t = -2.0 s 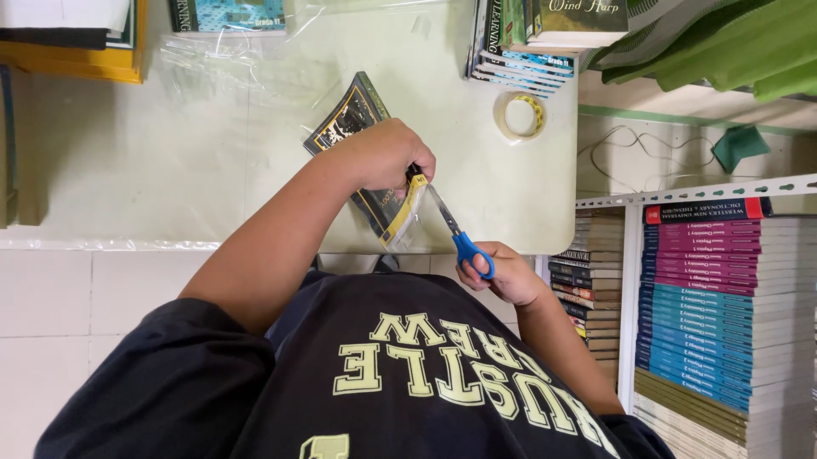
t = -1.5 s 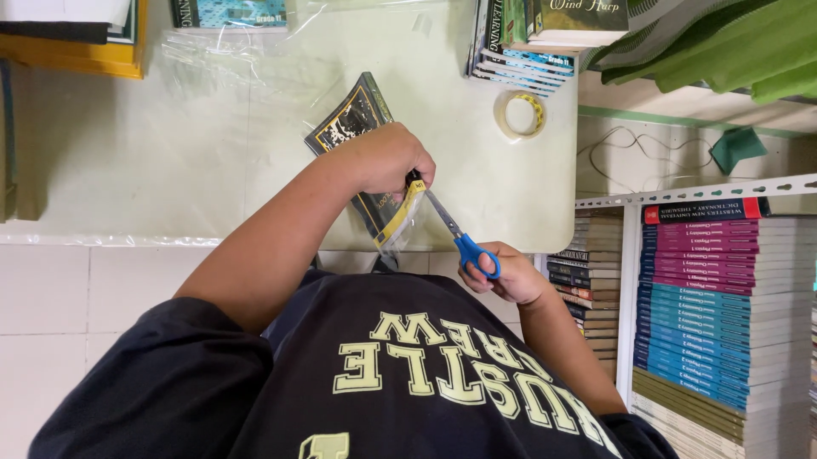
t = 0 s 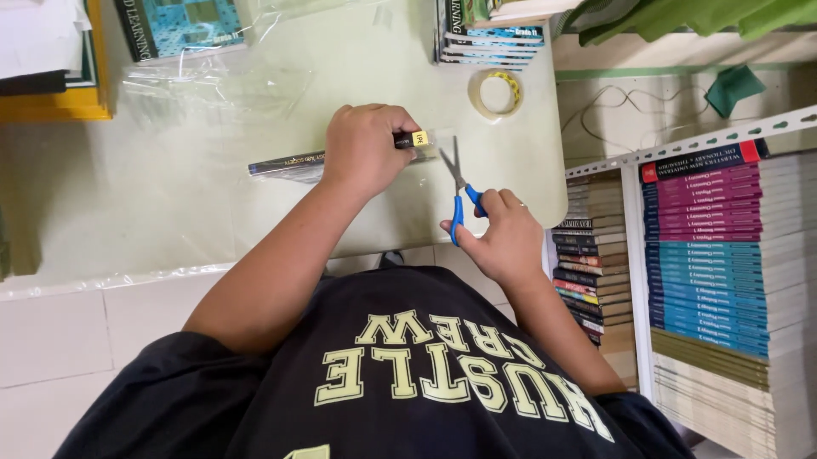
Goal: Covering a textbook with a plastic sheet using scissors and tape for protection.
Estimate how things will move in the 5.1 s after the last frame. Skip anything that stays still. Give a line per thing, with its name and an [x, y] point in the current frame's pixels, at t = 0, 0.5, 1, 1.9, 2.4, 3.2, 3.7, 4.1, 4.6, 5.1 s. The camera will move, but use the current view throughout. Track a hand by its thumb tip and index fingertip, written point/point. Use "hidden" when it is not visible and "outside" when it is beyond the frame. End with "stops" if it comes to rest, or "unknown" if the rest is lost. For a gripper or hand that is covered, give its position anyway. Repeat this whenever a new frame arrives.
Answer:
black and yellow textbook in clear plastic cover: [334, 162] [337, 170] [336, 173] [337, 171] [339, 169] [341, 166] [345, 150] [348, 156] [346, 168] [350, 176]
blue-handled scissors: [461, 187] [449, 182] [452, 183] [451, 181] [452, 182] [457, 181] [468, 211] [487, 197] [447, 181] [429, 179]
left hand: [412, 153]/[411, 137] [414, 154]/[414, 141] [414, 156]/[415, 142] [416, 153]/[418, 136] [416, 155]/[418, 137] [417, 160]/[420, 145] [412, 174]/[417, 157] [415, 164]/[417, 139] [318, 117]/[299, 107] [328, 130]/[319, 118]
right hand: [447, 226]/[482, 217] [439, 220]/[479, 212] [448, 220]/[484, 221] [447, 215]/[481, 218] [447, 219]/[478, 226] [447, 217]/[480, 230] [470, 247]/[504, 239] [484, 230]/[500, 225] [449, 201]/[468, 207] [437, 194]/[446, 195]

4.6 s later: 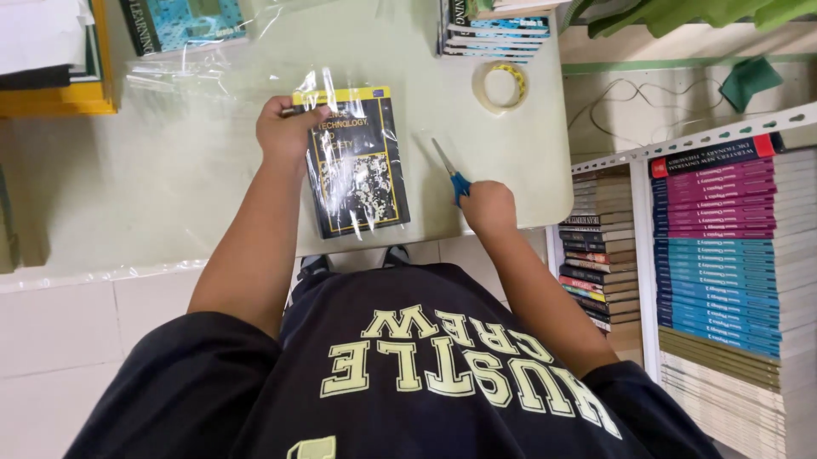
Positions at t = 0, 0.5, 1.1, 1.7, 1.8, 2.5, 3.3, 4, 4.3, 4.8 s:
black and yellow textbook in clear plastic cover: [354, 162] [346, 170] [339, 154] [319, 142] stops
blue-handled scissors: [454, 176] [437, 174] [447, 189] [447, 189] [447, 189] [447, 189] [447, 189] [447, 189] [422, 186] [426, 179]
roll of clear tape with yellow core: [500, 87] [500, 87] [500, 87] [481, 118] [474, 118] [387, 135] [385, 154] [350, 185] [328, 161] [337, 131]
left hand: [326, 111]/[306, 101] [336, 125]/[326, 113] [324, 126]/[327, 105] [356, 176]/[350, 146] [358, 173]/[353, 148] [393, 190]/[389, 182] [402, 183]/[388, 184] [387, 183]/[379, 174] [376, 168]/[376, 155] [374, 148]/[390, 109]
right hand: [457, 197]/[475, 203] [444, 190]/[454, 190] [390, 190]/[394, 171] [468, 145]/[475, 146] [460, 147]/[467, 148] [402, 171]/[410, 125] [447, 137]/[454, 133] [406, 177]/[408, 161] [430, 199]/[440, 196] [438, 199]/[446, 190]

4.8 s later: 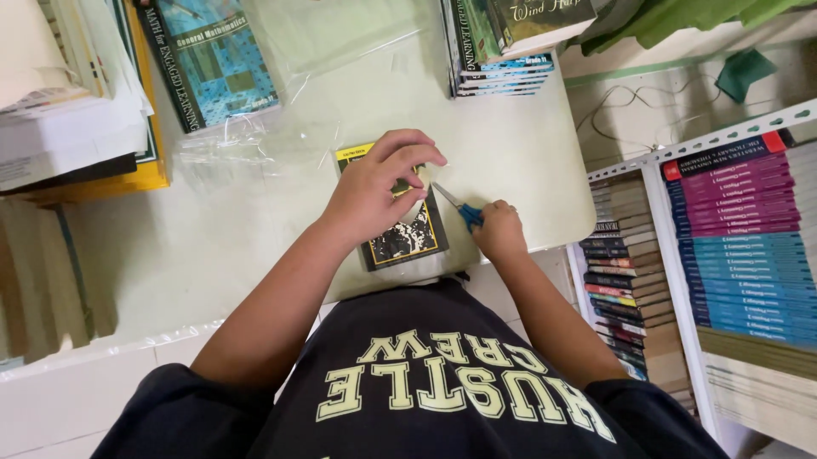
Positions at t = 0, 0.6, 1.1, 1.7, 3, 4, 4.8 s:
blue-handled scissors: [462, 209] [452, 211] [446, 233] [443, 233] [442, 232] [488, 198] [480, 251]
roll of clear tape with yellow core: [408, 198] [393, 209] [387, 223] [376, 225] [385, 220] [398, 174] [465, 135]
small strip of clear tape: hidden hidden [423, 181] [423, 181] hidden [458, 147] [438, 199]
left hand: [425, 196]/[440, 161] [396, 207]/[431, 161] [398, 215]/[437, 164] [396, 219]/[439, 170] [401, 171]/[403, 161] [412, 169]/[416, 150] [436, 151]/[441, 133]
right hand: [476, 227]/[483, 218] [475, 226]/[473, 213] [459, 273]/[468, 249] [457, 265]/[474, 254] [457, 260]/[477, 254] [490, 232]/[501, 234] [486, 287]/[497, 284]

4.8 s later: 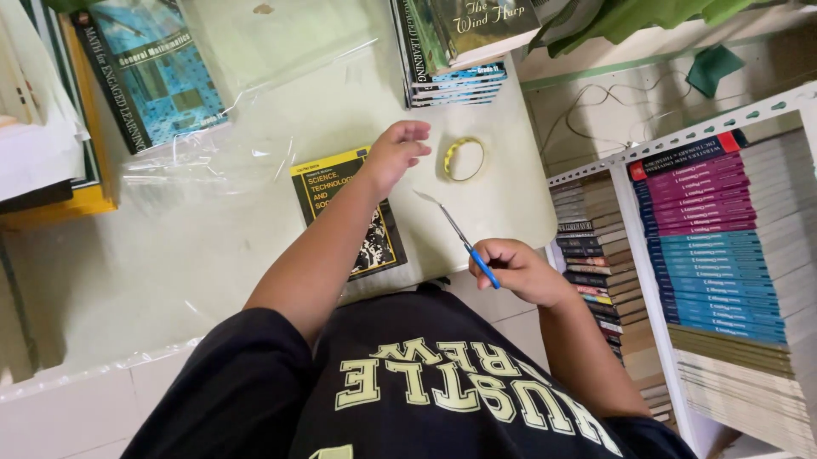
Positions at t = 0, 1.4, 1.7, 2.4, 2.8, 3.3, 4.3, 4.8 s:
black and yellow textbook in clear plastic cover: [349, 215] [349, 215] [349, 215] [349, 215] [349, 215] [317, 180] [356, 182] [341, 185]
blue-handled scissors: [468, 247] [365, 238] [424, 200] [382, 177] stops
small strip of clear tape: [426, 196] [377, 207] [381, 203] [391, 194] [419, 167] [424, 160] hidden hidden
left hand: [423, 149]/[427, 130] [366, 180]/[380, 182] [368, 179]/[377, 171] [395, 217]/[400, 207] [406, 222]/[404, 210] [399, 198]/[360, 159] [368, 209]/[359, 190] [378, 185]/[366, 179]
right hand: [478, 283]/[488, 279] [419, 273]/[426, 259] [445, 240]/[470, 217] [389, 203]/[386, 187] [421, 170]/[418, 167] [421, 212]/[426, 167] [417, 199]/[445, 157] [399, 205]/[434, 152]

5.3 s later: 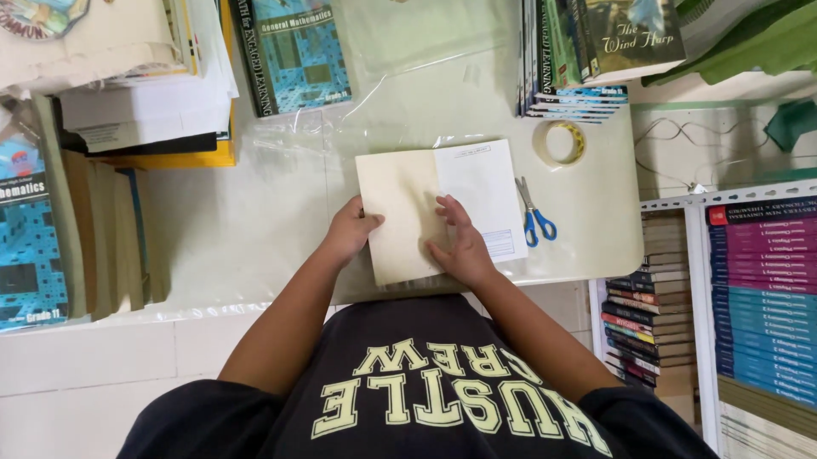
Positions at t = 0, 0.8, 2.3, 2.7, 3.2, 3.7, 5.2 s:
left hand: [382, 217]/[383, 203] [398, 259]/[405, 222] [369, 269]/[389, 265] [378, 273]/[395, 267] [381, 281]/[378, 281] [376, 281]/[374, 278] [370, 263]/[362, 251]
right hand: [427, 245]/[451, 197] [433, 246]/[463, 203] [436, 270]/[435, 266] [441, 274]/[448, 260] [444, 273]/[447, 256] [442, 272]/[444, 252] [438, 255]/[452, 210]

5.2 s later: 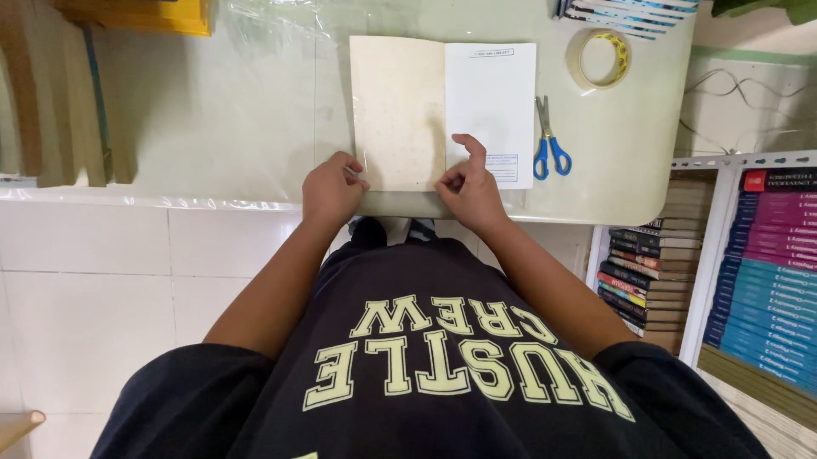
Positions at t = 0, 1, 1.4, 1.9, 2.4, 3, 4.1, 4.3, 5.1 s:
black and yellow textbook in clear plastic cover: [444, 115] [441, 105] [438, 107] [439, 102] [437, 104] [439, 105] [380, 104] stops
left hand: [363, 184]/[356, 170] [356, 177]/[360, 167] [355, 172]/[355, 168] [362, 171]/[373, 180] [374, 142]/[363, 162] [377, 164]/[394, 152] [390, 190]/[397, 173] [395, 191]/[404, 175] [408, 178]/[417, 179]
right hand: [439, 186]/[462, 136] [438, 182]/[458, 135] [426, 175]/[454, 124] [369, 205]/[370, 172] [471, 174]/[509, 147] [467, 173]/[514, 140] [429, 189]/[460, 143] [426, 190]/[447, 147] [429, 193]/[459, 153]

